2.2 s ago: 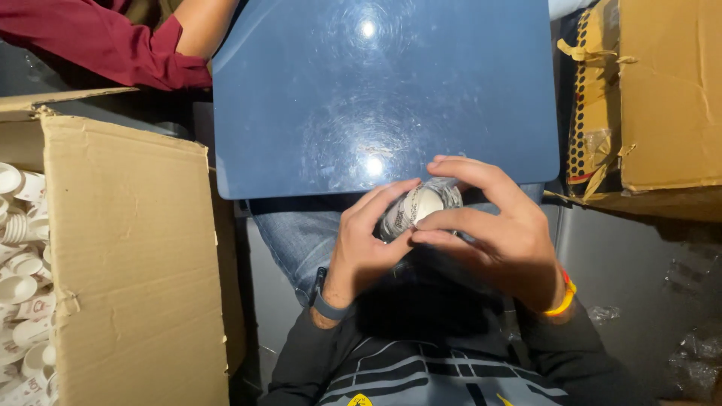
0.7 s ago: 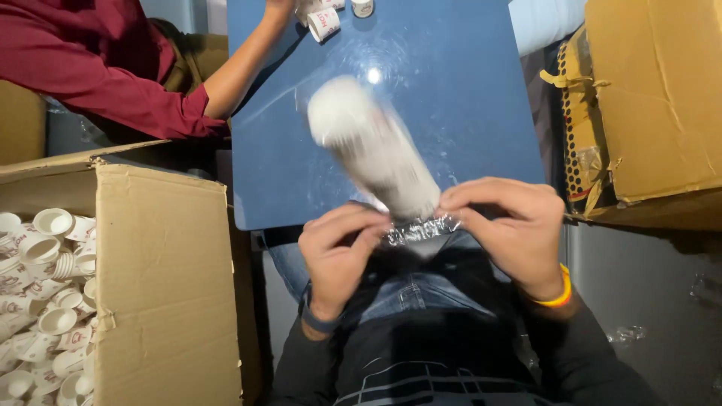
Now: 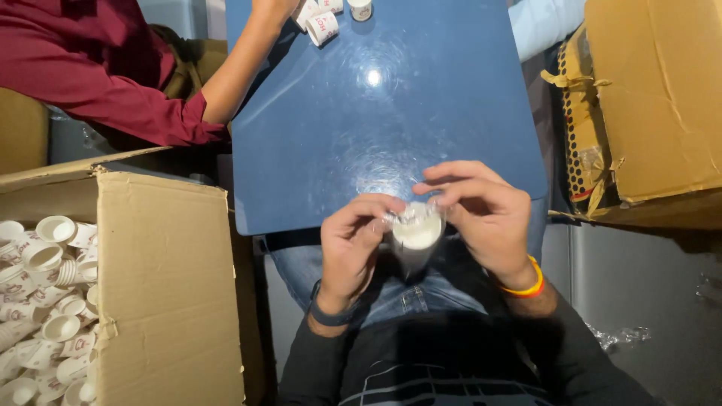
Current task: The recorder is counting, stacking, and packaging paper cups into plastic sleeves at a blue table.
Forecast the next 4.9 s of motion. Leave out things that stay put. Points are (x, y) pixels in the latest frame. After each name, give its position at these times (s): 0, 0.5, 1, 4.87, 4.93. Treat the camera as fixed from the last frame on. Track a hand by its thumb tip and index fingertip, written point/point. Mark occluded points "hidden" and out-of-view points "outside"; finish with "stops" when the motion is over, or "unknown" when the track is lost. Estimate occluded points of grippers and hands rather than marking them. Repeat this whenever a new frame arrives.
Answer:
stack of paper cups in plastic sleeve: (415, 235) (401, 177) (412, 176) (362, 15) (362, 15)
left hand: (380, 217)/(385, 211) (385, 171)/(382, 160) (419, 197)/(409, 168) (403, 188)/(391, 158) (403, 189)/(390, 159)
right hand: (442, 203)/(440, 199) (408, 172)/(409, 162) (433, 166)/(437, 156) outside outside

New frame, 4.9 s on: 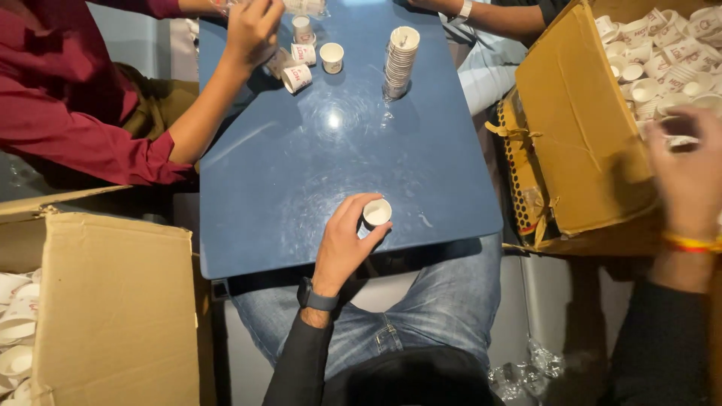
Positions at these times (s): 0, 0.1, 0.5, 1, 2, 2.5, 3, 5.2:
right hand: (642, 136)/(655, 127) (700, 146)/(712, 134) (649, 194)/(660, 187) (565, 187)/(571, 181) unknown

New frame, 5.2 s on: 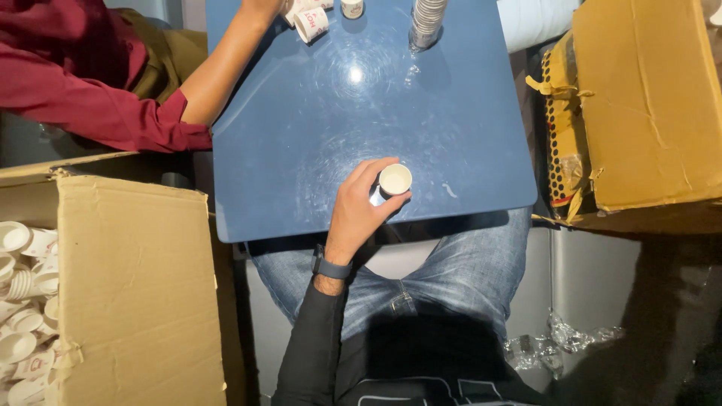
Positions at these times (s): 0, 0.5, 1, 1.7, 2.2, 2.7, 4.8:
few nested paper cups: hidden hidden (391, 275) (381, 256) (381, 251) (384, 253) (410, 179)
left hand: (409, 194)/(395, 161) (396, 212)/(364, 168) (404, 285)/(411, 262) (381, 263)/(392, 232) (381, 265)/(393, 237) (368, 258)/(393, 233) (423, 194)/(415, 168)

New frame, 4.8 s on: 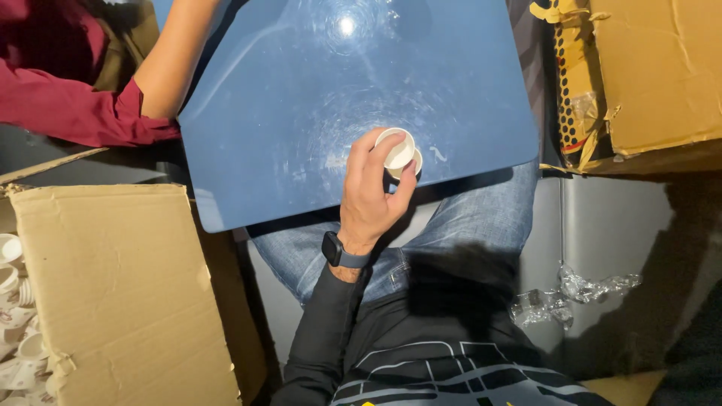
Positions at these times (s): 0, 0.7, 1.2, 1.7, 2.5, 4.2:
white paper cup: (406, 165) (343, 123) (339, 136) stops
white paper cups with red print: hidden hidden hidden (350, 221) (312, 167) hidden
left hand: (412, 165)/(398, 136) (366, 135)/(340, 106) (360, 199)/(330, 167) (368, 240)/(356, 193) (339, 176)/(292, 145) (319, 166)/(312, 167)

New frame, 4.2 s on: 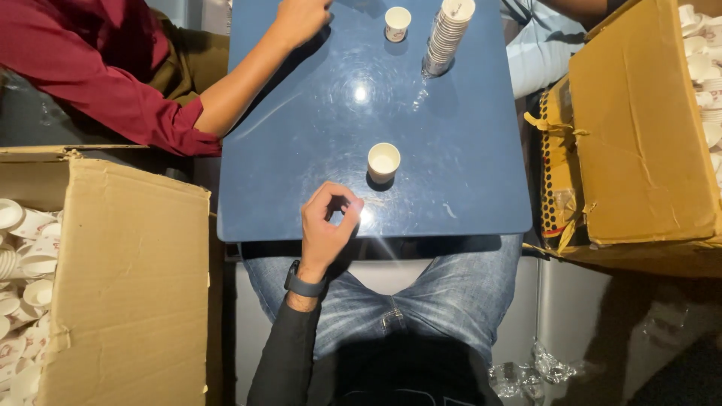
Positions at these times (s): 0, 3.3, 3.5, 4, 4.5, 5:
short stack of paper cups: hidden hidden (690, 234) (399, 309) (389, 279) (383, 280)
left hand: (358, 201)/(352, 201) (409, 280)/(398, 261) (436, 305)/(439, 265) (402, 342)/(411, 311) (378, 284)/(375, 273) (394, 297)/(392, 268)

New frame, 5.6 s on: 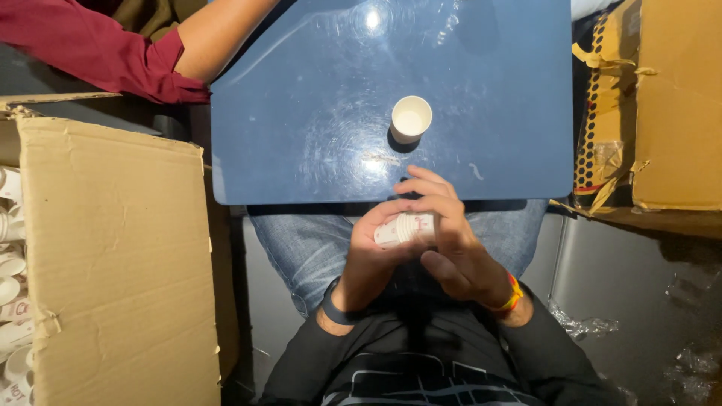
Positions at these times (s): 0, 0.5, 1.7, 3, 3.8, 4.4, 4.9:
short stack of paper cups: (404, 230) (389, 229) (376, 224) (385, 215) (383, 221) stops
white paper cup: hidden hidden hidden hidden (435, 98) (418, 123) (418, 123)
left hand: (420, 243)/(418, 212) (400, 241)/(404, 206) (383, 230)/(385, 194) (377, 228)/(383, 190) stops
right hand: (423, 247)/(417, 203) (419, 249)/(418, 234) (402, 246)/(402, 231) (425, 180)/(417, 151) (444, 129)/(444, 110) (404, 246)/(400, 215) (437, 192)/(436, 178)

